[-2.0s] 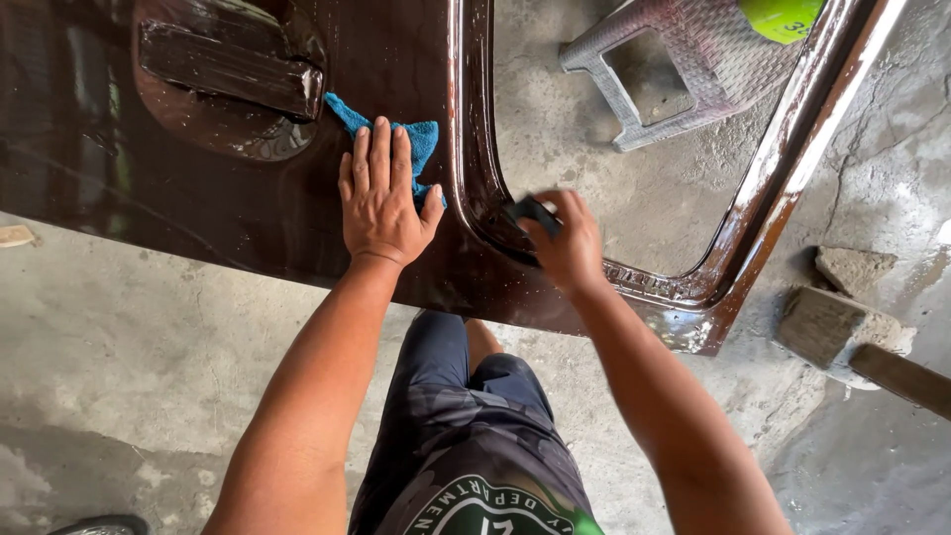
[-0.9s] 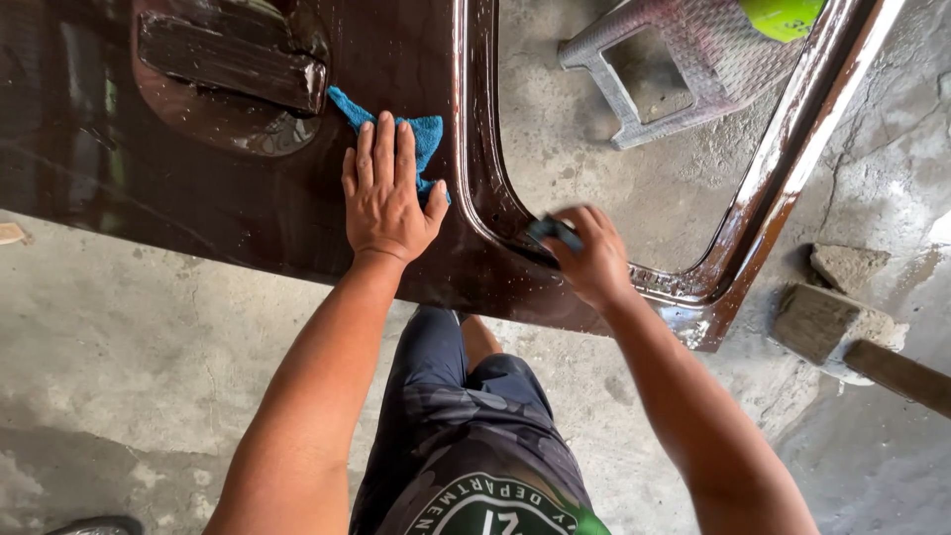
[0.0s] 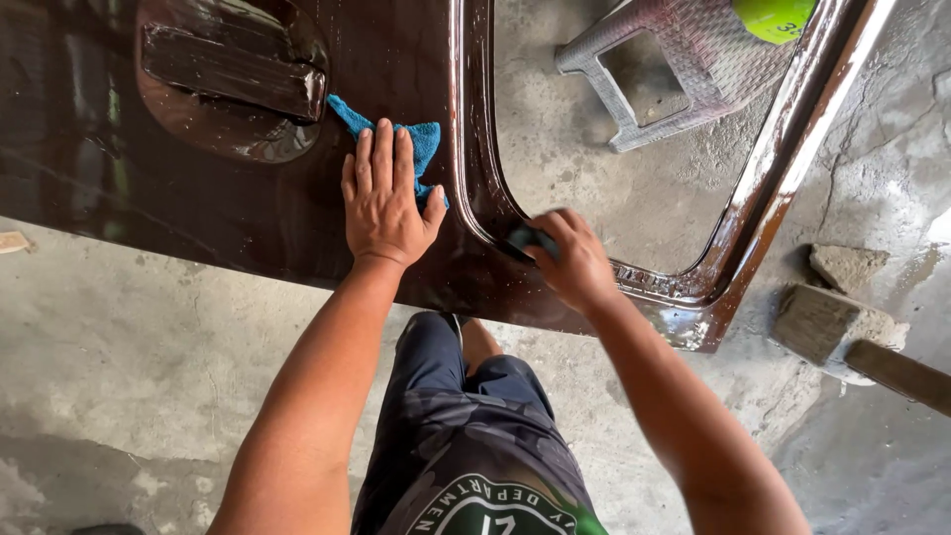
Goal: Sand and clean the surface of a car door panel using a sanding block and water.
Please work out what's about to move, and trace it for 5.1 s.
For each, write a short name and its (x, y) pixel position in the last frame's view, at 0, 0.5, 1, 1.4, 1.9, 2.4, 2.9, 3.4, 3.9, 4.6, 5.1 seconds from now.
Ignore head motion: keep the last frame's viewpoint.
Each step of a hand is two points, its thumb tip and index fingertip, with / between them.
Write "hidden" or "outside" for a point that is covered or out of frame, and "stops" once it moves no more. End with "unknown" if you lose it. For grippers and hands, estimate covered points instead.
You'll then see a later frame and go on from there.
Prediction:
blue cloth: (401, 143) (401, 144) (413, 68) outside outside outside outside stops
black sanding block: (530, 241) (480, 158) (483, 81) (486, 163) (480, 79) outside outside outside outside outside outside
left hand: (437, 186)/(400, 129) (438, 189)/(400, 130) (443, 128)/(418, 49) (418, 8)/outside outside outside outside outside stops
right hand: (527, 249)/(531, 224) (477, 159)/(500, 137) (482, 78)/(506, 58) (482, 161)/(506, 145) (474, 80)/(500, 60) outside outside outside outside outside outside

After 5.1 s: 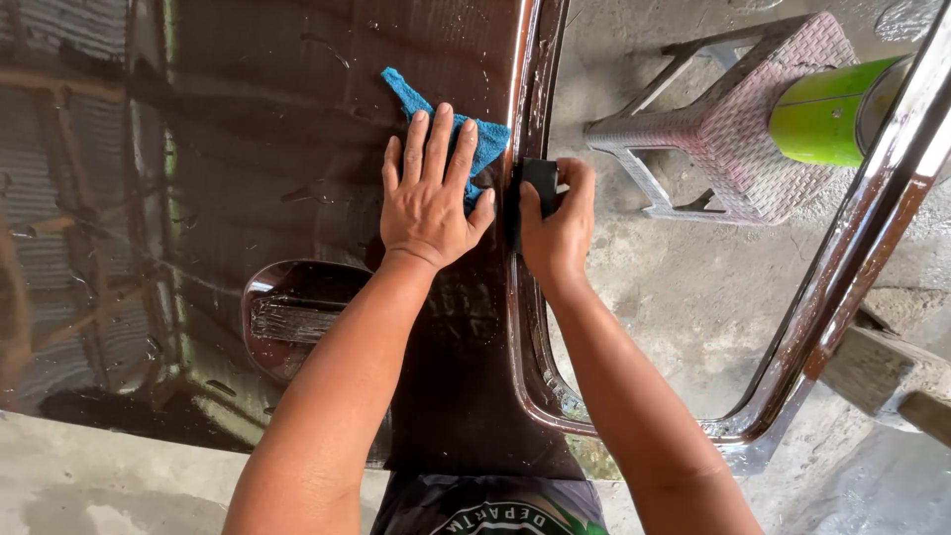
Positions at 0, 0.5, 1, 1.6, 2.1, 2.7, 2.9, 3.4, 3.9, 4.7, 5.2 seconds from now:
blue cloth: (458, 134) (459, 133) (462, 135) (465, 130) (462, 133) (485, 103) (576, 38) (543, 120) (538, 304) (667, 439) (470, 378)
black sanding block: (536, 187) (538, 145) (563, 89) (566, 47) (541, 219) (546, 324) (544, 329) (546, 357) (593, 409) (697, 481) (640, 452)
left hand: (487, 190)/(468, 121) (488, 191)/(469, 119) (491, 194)/(473, 120) (496, 187)/(475, 116) (491, 188)/(471, 118) (514, 169)/(501, 90) (578, 75)/outside (574, 193)/(557, 117) (572, 353)/(551, 300) (670, 476)/(672, 432) (500, 404)/(460, 365)
right hand: (526, 179)/(556, 156) (532, 142)/(560, 120) (553, 90)/(589, 66) (557, 54)/(595, 33) (534, 215)/(559, 197) (538, 328)/(560, 308) (538, 330)/(560, 307) (543, 361)/(564, 341) (587, 408)/(606, 385) (696, 477)/(712, 463) (637, 461)/(652, 437)

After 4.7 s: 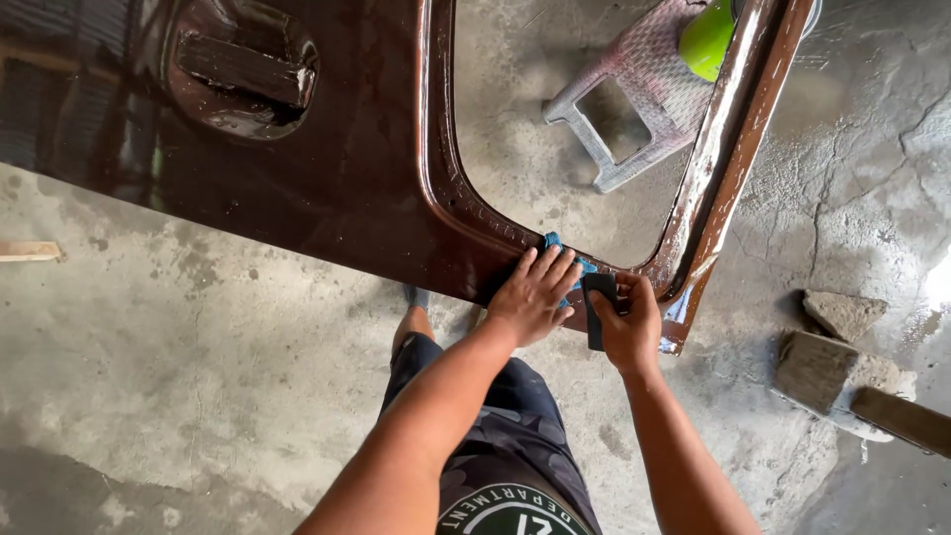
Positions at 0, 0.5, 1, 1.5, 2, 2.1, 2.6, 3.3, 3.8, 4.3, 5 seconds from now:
blue cloth: (572, 267) (376, 141) (372, 34) outside outside outside outside outside stops
black sanding block: (597, 300) (540, 260) (443, 138) (443, 122) (445, 159) (447, 92) (450, 174) (450, 161) outside (457, 35) (448, 48)
left hand: (574, 308)/(578, 262) (403, 178)/(369, 131) (389, 80)/(364, 21) (400, 7)/outside (399, 4)/outside (398, 5)/outside (400, 3)/outside (400, 7)/outside stops
right hand: (595, 294)/(612, 279) (536, 265)/(553, 247) (436, 140)/(451, 124) (442, 119)/(460, 107) (443, 157)/(464, 148) (440, 93)/(463, 79) (447, 174)/(468, 159) (443, 160)/(467, 148) outside (449, 32)/(472, 15) (444, 46)/(467, 32)

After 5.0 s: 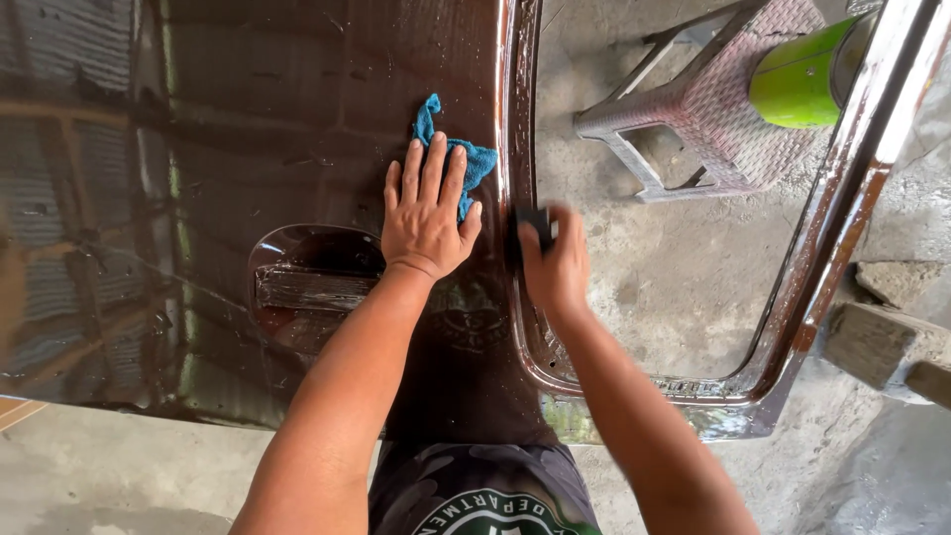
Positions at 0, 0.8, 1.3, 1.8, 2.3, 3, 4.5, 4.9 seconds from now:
blue cloth: (453, 156) (457, 156) (456, 156) (457, 156) (463, 154) (529, 133) (436, 326) (457, 284)
black sanding block: (530, 229) (536, 133) (551, 236) (540, 215) (534, 110) (556, 362) (608, 383) (597, 378)
left hand: (475, 203)/(459, 147) (476, 207)/(460, 148) (474, 204)/(458, 148) (475, 204)/(459, 146) (482, 207)/(465, 144) (547, 185)/(532, 117) (470, 354)/(426, 320) (493, 311)/(450, 274)
right hand: (526, 228)/(549, 208) (528, 129)/(557, 109) (542, 235)/(568, 212) (533, 216)/(556, 193) (531, 109)/(559, 84) (551, 366)/(575, 342) (603, 389)/(606, 369) (597, 384)/(598, 361)

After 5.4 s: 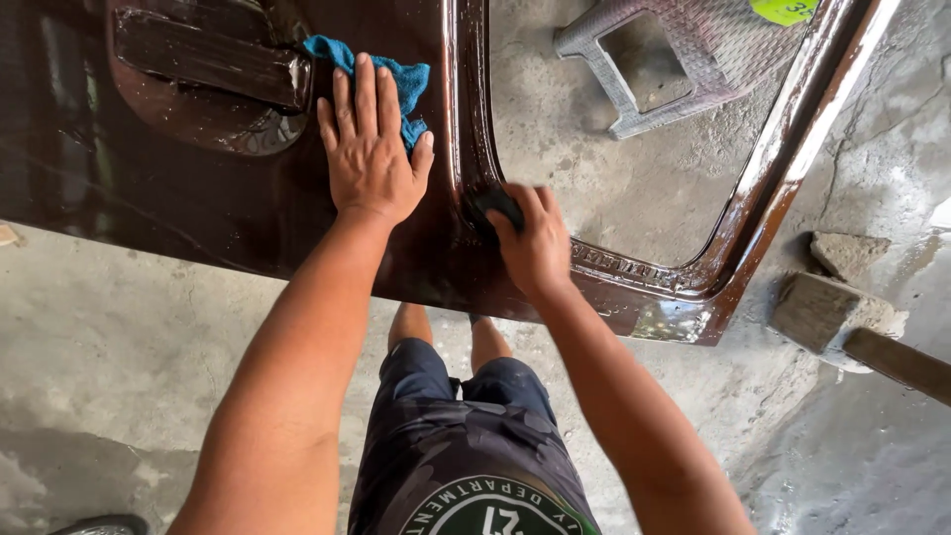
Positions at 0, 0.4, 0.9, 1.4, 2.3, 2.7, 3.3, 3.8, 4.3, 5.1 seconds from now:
black sanding block: (496, 210) (500, 204) (551, 238) (527, 237) (495, 178) (547, 238) (565, 240) (522, 204) (490, 210) (480, 143)
right hand: (493, 214)/(507, 188) (500, 207)/(511, 182) (546, 243)/(553, 219) (523, 238)/(533, 211) (492, 182)/(503, 158) (539, 244)/(543, 217) (556, 245)/(567, 222) (518, 210)/(526, 183) (491, 221)/(494, 190) (476, 145)/(495, 123)

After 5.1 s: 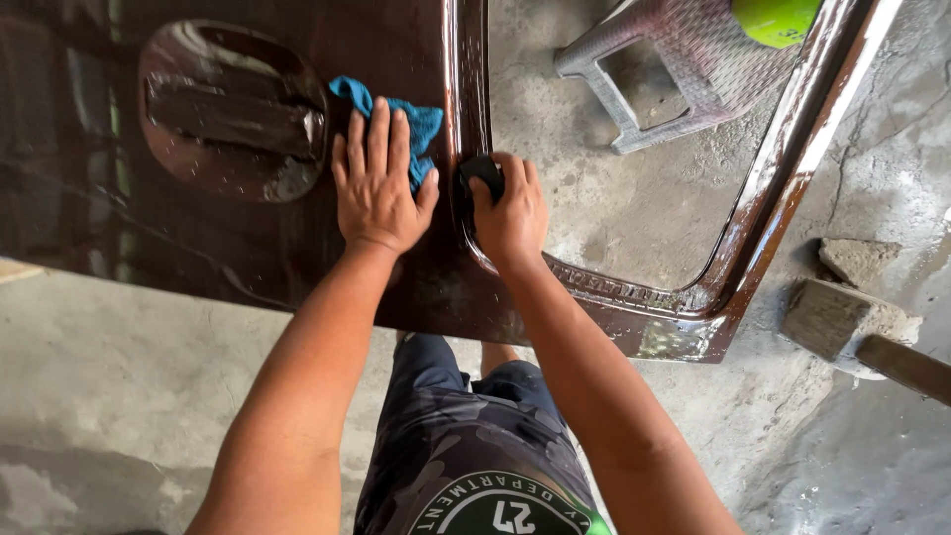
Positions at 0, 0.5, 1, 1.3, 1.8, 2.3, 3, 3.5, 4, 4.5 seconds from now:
blue cloth: (400, 122) (422, 95) (401, 13) (408, 23) (402, 19) (410, 28) (108, 302) outside outside outside
black sanding block: (480, 178) (475, 151) (483, 166) outside (489, 152) (493, 43) (187, 312) outside outside outside
left hand: (433, 173)/(398, 112) (441, 148)/(417, 76) (419, 74)/(397, 2) (423, 80)/(401, 11) (421, 74)/(398, 7) (431, 101)/(412, 24) (90, 302)/(110, 293) outside outside outside
right hand: (476, 180)/(493, 159) (470, 147)/(491, 130) (477, 164)/(501, 148) outside (478, 150)/(503, 133) (484, 42)/(509, 22) (166, 296)/(188, 277) outside outside outside

